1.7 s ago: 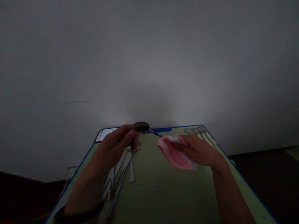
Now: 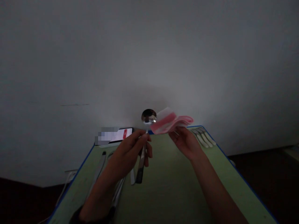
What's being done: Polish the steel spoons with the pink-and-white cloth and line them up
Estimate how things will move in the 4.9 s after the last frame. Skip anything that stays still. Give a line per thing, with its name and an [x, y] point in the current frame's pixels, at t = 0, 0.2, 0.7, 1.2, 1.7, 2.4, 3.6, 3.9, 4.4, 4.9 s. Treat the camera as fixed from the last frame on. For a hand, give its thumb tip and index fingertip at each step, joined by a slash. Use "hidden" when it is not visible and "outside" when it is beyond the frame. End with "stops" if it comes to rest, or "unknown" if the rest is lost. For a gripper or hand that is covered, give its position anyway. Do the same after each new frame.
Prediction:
pink-and-white striped cloth: [171, 122] [172, 130] [172, 130] [163, 133] [171, 128] [174, 128] [174, 130] [174, 129] [176, 130] [177, 131]
steel spoon: [144, 147] [145, 149] [148, 153] [150, 152] [170, 152] [165, 145] [165, 146] [166, 145] stops
left hand: [149, 137]/[150, 143] [151, 139]/[153, 145] [156, 144]/[157, 151] [158, 147]/[157, 155] [164, 159]/[158, 165] [160, 156]/[161, 154] [163, 155]/[161, 161] [162, 154]/[160, 163] stops
right hand: [178, 126]/[177, 126] [180, 122]/[170, 122] [181, 122]/[172, 121] [168, 128]/[160, 134] [174, 127]/[174, 123] [177, 127]/[178, 122] [183, 124]/[172, 126] [180, 122]/[177, 121] [182, 122]/[177, 125] [182, 123]/[177, 124]

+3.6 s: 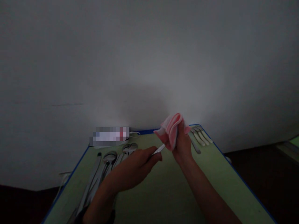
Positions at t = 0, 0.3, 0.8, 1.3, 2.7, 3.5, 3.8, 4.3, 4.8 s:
right hand: [181, 124]/[170, 126] [178, 122]/[175, 121] [180, 122]/[175, 125] stops

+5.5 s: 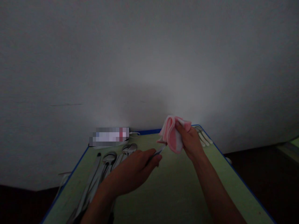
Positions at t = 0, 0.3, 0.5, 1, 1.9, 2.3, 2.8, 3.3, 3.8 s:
pink-and-white striped cloth: [173, 133] [173, 133] [173, 133] [172, 133] [169, 134] [170, 135] [171, 136] [178, 133] [167, 137]
steel spoon: [164, 146] [164, 146] [164, 146] [164, 146] [161, 141] [161, 142] [161, 143] [172, 143] [171, 136]
left hand: [160, 158]/[156, 167] [161, 158]/[156, 167] [161, 158]/[156, 167] [161, 159]/[156, 168] [151, 151]/[150, 160] [148, 154]/[147, 162] [142, 155]/[142, 164] [160, 162]/[164, 167] [161, 161]/[160, 173]
right hand: [178, 124]/[172, 124] [178, 124]/[173, 125] [178, 124]/[172, 125] [176, 126]/[171, 126] [177, 127]/[168, 125] [174, 126]/[168, 125] [178, 126]/[170, 124] [184, 123]/[176, 128] [174, 132]/[164, 143]

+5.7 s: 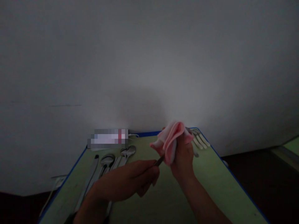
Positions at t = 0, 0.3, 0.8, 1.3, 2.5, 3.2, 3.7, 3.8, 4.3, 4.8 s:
pink-and-white striped cloth: [171, 140] [166, 140] [170, 145] [171, 140] [178, 177] [177, 139] [163, 162] [161, 166] [164, 170] [168, 170]
steel spoon: [168, 152] [164, 148] [163, 150] [170, 146] [161, 164] [175, 149] [171, 158] [170, 161] [158, 151] [165, 152]
left hand: [158, 169]/[152, 185] [150, 163]/[146, 177] [141, 164]/[141, 176] [152, 164]/[152, 175] [138, 163]/[135, 169] [162, 166]/[160, 178] [142, 145]/[146, 141] [148, 148]/[152, 143] [139, 138]/[140, 137] [146, 139]/[147, 140]
right hand: [180, 133]/[169, 131] [173, 131]/[167, 131] [176, 136]/[168, 136] [177, 130]/[171, 130] [172, 169]/[172, 173] [186, 132]/[176, 134] [161, 148]/[158, 155] [158, 153]/[156, 160] [160, 158]/[159, 165] [163, 157]/[166, 164]

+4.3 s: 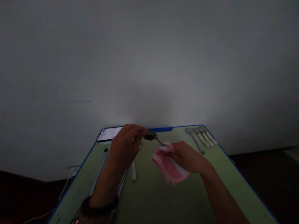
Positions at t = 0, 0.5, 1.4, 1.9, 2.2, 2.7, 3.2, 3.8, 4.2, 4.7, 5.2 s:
pink-and-white striped cloth: [170, 166] [174, 165] [178, 158] stops
steel spoon: [165, 146] [171, 147] [159, 139] [201, 140] [198, 139] [197, 140] [195, 140] [195, 140] [195, 141] stops
left hand: [146, 133]/[147, 132] [152, 134]/[153, 135] [139, 128]/[140, 127] [167, 152]/[172, 142] [168, 163]/[171, 152] [166, 164]/[170, 154] stops
right hand: [166, 153]/[166, 160] [169, 153]/[172, 160] [170, 152]/[167, 138] [200, 136]/[197, 136] [197, 138]/[195, 137] [195, 138]/[194, 136] [194, 138]/[192, 137] [192, 139]/[193, 138] [193, 139]/[193, 139] [192, 142]/[194, 139] [193, 142]/[194, 139]

